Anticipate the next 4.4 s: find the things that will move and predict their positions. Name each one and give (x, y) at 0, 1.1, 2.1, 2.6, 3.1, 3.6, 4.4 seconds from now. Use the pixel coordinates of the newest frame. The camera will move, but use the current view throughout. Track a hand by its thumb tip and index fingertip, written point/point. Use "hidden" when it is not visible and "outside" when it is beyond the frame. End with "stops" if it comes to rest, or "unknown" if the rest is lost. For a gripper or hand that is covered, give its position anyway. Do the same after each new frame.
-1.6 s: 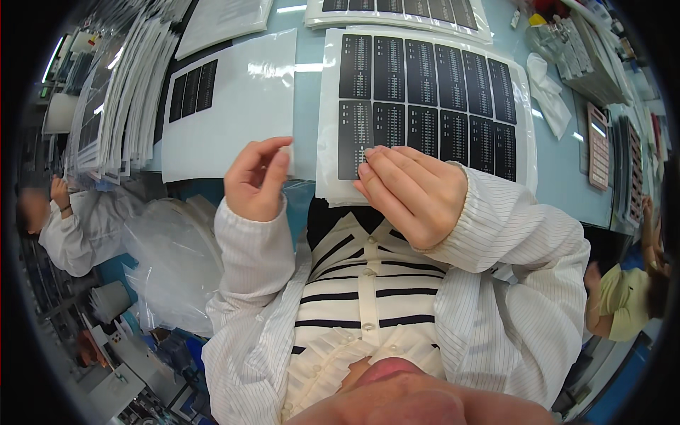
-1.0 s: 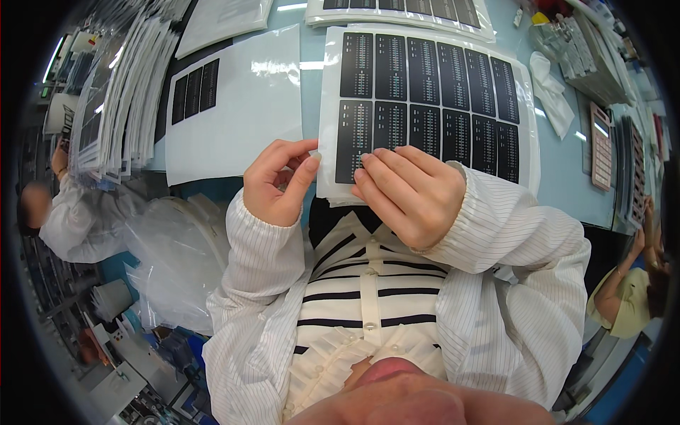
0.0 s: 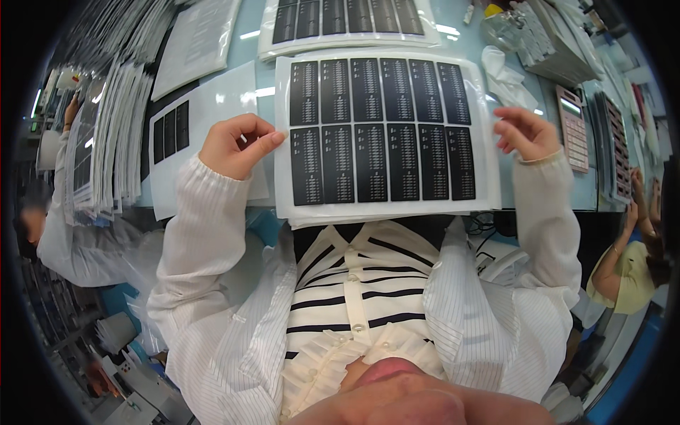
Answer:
white sheet of twelve black printed labels: (385, 123) (340, 3) stops
clear protective plastic film: hidden (376, 127) (376, 127) (376, 127) (376, 127) (361, 129) (396, 160)
left hand: (278, 137)/(272, 138) (253, 22)/(248, 24) (305, 111)/(302, 66) (312, 120)/(295, 71) (308, 115)/(299, 70) (292, 63)/(279, 81) (299, 65)/(289, 81)
right hand: (500, 127)/(495, 113) (423, 0)/outside (358, 87)/(338, 59) (327, 78)/(309, 59) (323, 78)/(308, 63) (320, 70)/(329, 66) (464, 193)/(462, 195)

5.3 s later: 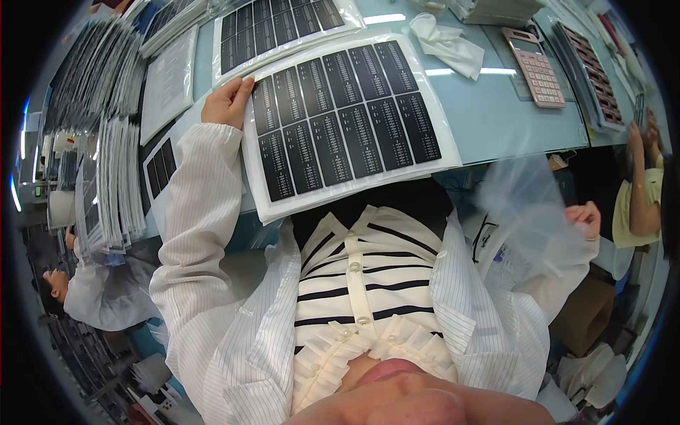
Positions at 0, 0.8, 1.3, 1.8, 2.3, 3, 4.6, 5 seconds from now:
white sheet of twelve black printed labels: (337, 109) (337, 109) (337, 109) (337, 109) (337, 109) (347, 131) (325, 95) (323, 96)
clear protective plastic film: (526, 207) (178, 177) (123, 313) (169, 287) hidden hidden hidden hidden
left hand: (249, 78)/(249, 91) (237, 240)/(208, 172) (138, 307)/(130, 327) (161, 312)/(153, 328) (231, 119)/(224, 128) (250, 113)/(243, 127) (224, 124)/(217, 137) (223, 123)/(215, 137)
right hand: (576, 221)/(580, 223) (162, 239)/(137, 225) (268, 108)/(220, 53) (455, 32)/(449, 11) (450, 71)/(453, 69) (433, 78)/(428, 53) (464, 57)/(455, 54) (462, 54)/(454, 57)

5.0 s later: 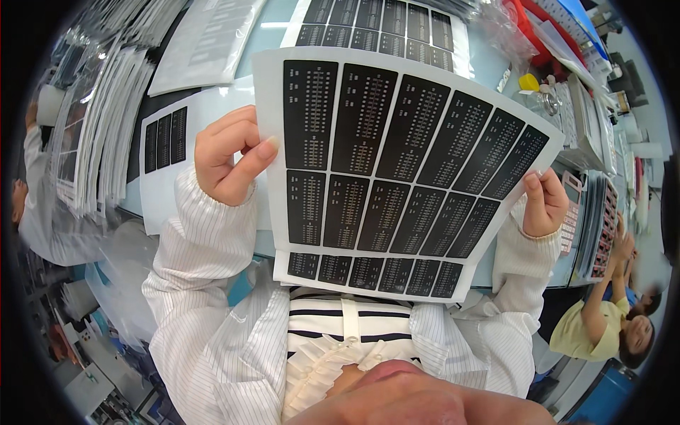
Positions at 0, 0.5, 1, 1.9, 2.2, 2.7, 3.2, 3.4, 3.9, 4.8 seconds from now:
left hand: (271, 145)/(252, 155) (277, 147)/(257, 157) (275, 146)/(253, 158) (266, 147)/(245, 160) (264, 147)/(241, 161) (261, 145)/(241, 159) (254, 144)/(239, 157) (253, 143)/(239, 157) (251, 142)/(239, 157) (246, 141)/(234, 158)

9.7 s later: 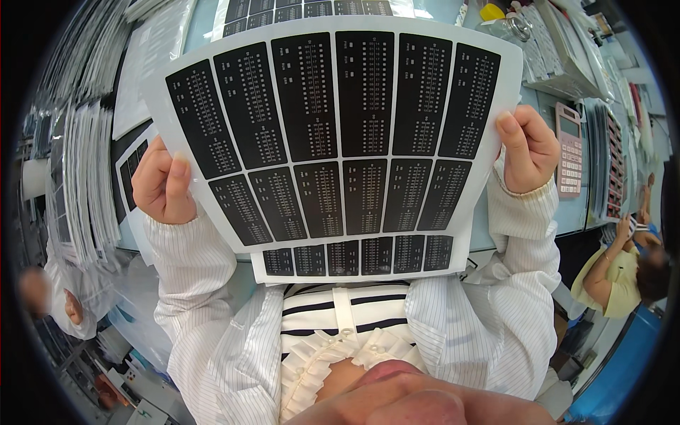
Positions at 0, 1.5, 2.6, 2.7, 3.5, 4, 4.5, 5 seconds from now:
white sheet of twelve black printed labels: (340, 159) (348, 160) (350, 157) stops
left hand: (181, 156)/(182, 170) (186, 156)/(185, 170) (191, 152)/(186, 171) (191, 152)/(186, 171) (197, 153)/(189, 169) stops

